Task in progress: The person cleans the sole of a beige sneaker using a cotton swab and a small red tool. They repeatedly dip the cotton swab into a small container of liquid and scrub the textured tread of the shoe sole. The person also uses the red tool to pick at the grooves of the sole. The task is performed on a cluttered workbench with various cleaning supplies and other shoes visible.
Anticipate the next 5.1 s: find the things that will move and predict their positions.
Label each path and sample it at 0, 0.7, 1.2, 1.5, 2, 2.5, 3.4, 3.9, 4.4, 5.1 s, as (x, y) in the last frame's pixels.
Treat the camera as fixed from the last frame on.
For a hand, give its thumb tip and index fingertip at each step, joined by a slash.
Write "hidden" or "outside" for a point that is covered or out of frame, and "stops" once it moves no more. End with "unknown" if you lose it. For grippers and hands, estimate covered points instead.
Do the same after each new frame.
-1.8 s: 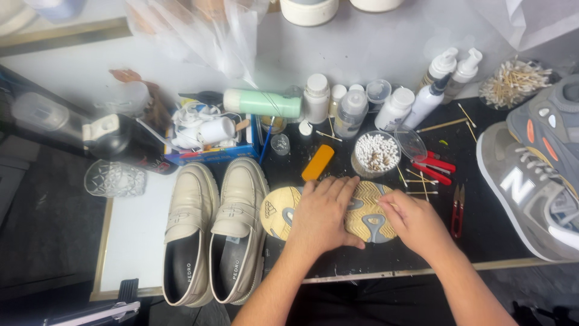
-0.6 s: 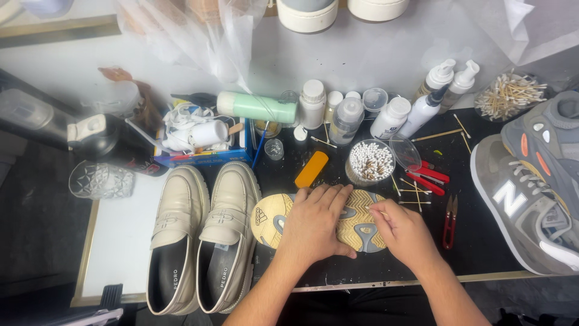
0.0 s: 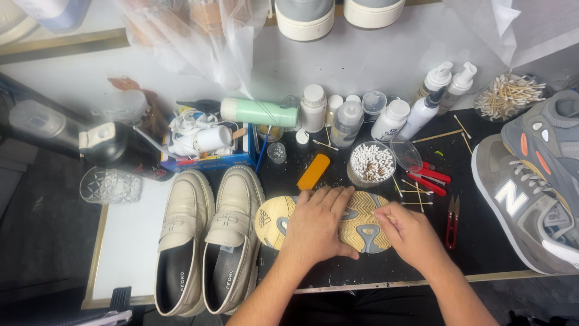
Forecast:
sneaker with beige and grey sole: (324, 223) (323, 224) (322, 226) (324, 227) (320, 223) (324, 248) (324, 248) (336, 226) (333, 221) (329, 224)
wooden cotton swab: (375, 213) (372, 209) (370, 212) (376, 213) (378, 216) (379, 215) (380, 214) (392, 218) (390, 217) (420, 182)
left hand: (353, 262)/(348, 187) (354, 263)/(348, 188) (351, 264)/(348, 190) (353, 264)/(350, 189) (344, 235)/(347, 188) (356, 305)/(379, 237) (358, 305)/(353, 213) (372, 267)/(358, 191) (370, 262)/(357, 187) (365, 261)/(350, 187)
right hand: (377, 222)/(376, 215) (378, 222)/(378, 217) (374, 222)/(374, 216) (379, 220)/(380, 218) (378, 221)/(377, 216) (381, 212)/(383, 210) (387, 223)/(390, 219) (392, 223)/(393, 219) (390, 221)/(393, 220) (408, 170)/(413, 166)

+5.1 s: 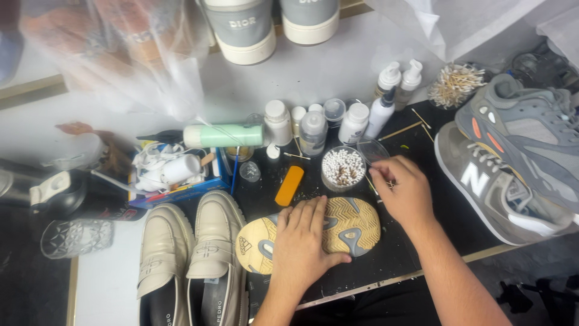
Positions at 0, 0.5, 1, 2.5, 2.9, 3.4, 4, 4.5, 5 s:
wooden cotton swab: hidden hidden (339, 157) (326, 119) (327, 121) (331, 125) (367, 216) (360, 220) (351, 216)
right hand: (372, 170)/(376, 166) (342, 161)/(344, 156) (339, 160)/(341, 155) (339, 118)/(341, 119) (338, 121)/(342, 122) (339, 127)/(333, 115) (367, 219)/(364, 215) (356, 224)/(355, 218) (349, 219)/(353, 217)

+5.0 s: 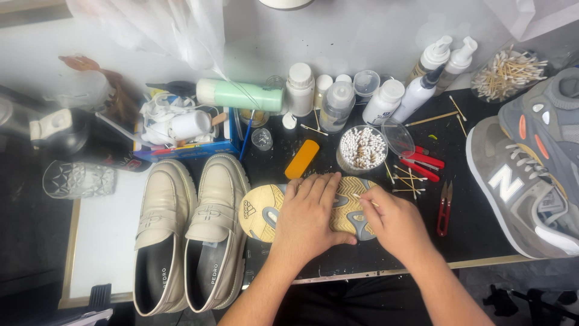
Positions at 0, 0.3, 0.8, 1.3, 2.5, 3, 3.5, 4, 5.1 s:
wooden cotton swab: (365, 199) (362, 177) (356, 88) (371, 170) (362, 195) (366, 202) (362, 194) hidden hidden
red thread snips: (444, 209) (444, 209) (444, 209) (444, 209) (444, 209) (444, 209) (444, 209) (454, 192) (415, 202)
left hand: (353, 247)/(336, 173) (353, 245)/(333, 170) (353, 248)/(332, 172) (352, 246)/(333, 172) (353, 245)/(336, 171) (352, 244)/(335, 172) (352, 245)/(336, 172) (328, 236)/(349, 175) (349, 223)/(343, 179)
right hand: (362, 202)/(367, 200) (367, 184)/(367, 178) (355, 89)/(358, 87) (373, 174)/(374, 170) (362, 203)/(364, 195) (361, 205)/(364, 199) (363, 201)/(365, 195) (434, 200)/(455, 186) (394, 207)/(400, 201)

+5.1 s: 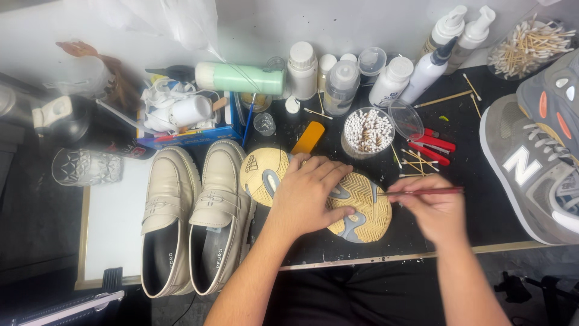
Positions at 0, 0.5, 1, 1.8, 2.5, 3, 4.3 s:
red thread snips: (422, 191) (399, 184) (397, 187) (397, 188) (398, 192) (400, 190) (393, 193)
right hand: (401, 197)/(408, 190) (380, 190)/(387, 185) (378, 192)/(388, 186) (379, 189)/(388, 186) (380, 193)/(389, 188) (381, 193)/(389, 187) (374, 191)/(383, 187)

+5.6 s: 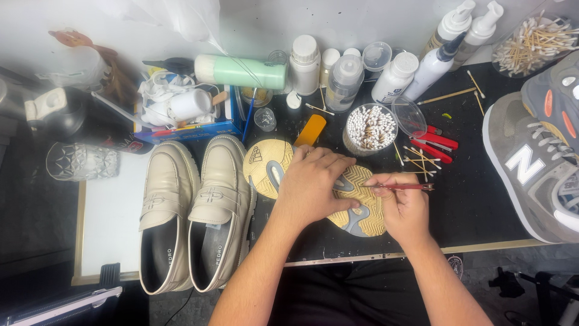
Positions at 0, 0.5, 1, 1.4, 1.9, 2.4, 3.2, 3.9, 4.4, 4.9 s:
red thread snips: (398, 186) (402, 183) (402, 184) (402, 186) (400, 183) (402, 185) (396, 175) (420, 183) (415, 183) (412, 178)
right hand: (380, 186)/(387, 182) (381, 185)/(388, 180) (380, 185)/(387, 182) (380, 189)/(388, 184) (382, 187)/(392, 182) (378, 190)/(386, 184) (380, 182)/(388, 174) (402, 191)/(409, 177) (394, 190)/(400, 177) (386, 186)/(398, 172)

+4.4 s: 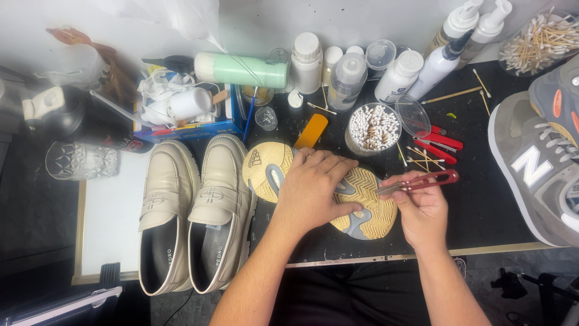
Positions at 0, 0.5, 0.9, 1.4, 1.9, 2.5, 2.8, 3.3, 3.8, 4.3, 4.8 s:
red thread snips: (418, 184) (415, 179) (411, 186) (407, 185) (401, 186) (401, 182) (398, 185) (400, 190) stops
right hand: (396, 191)/(403, 178) (388, 187)/(401, 173) (383, 191)/(394, 179) (376, 192)/(388, 183) (374, 192)/(383, 185) (373, 189)/(386, 183) (373, 190)/(384, 186) (372, 192)/(385, 190) (373, 190)/(387, 187) (371, 190)/(383, 188) (371, 194)/(384, 193)

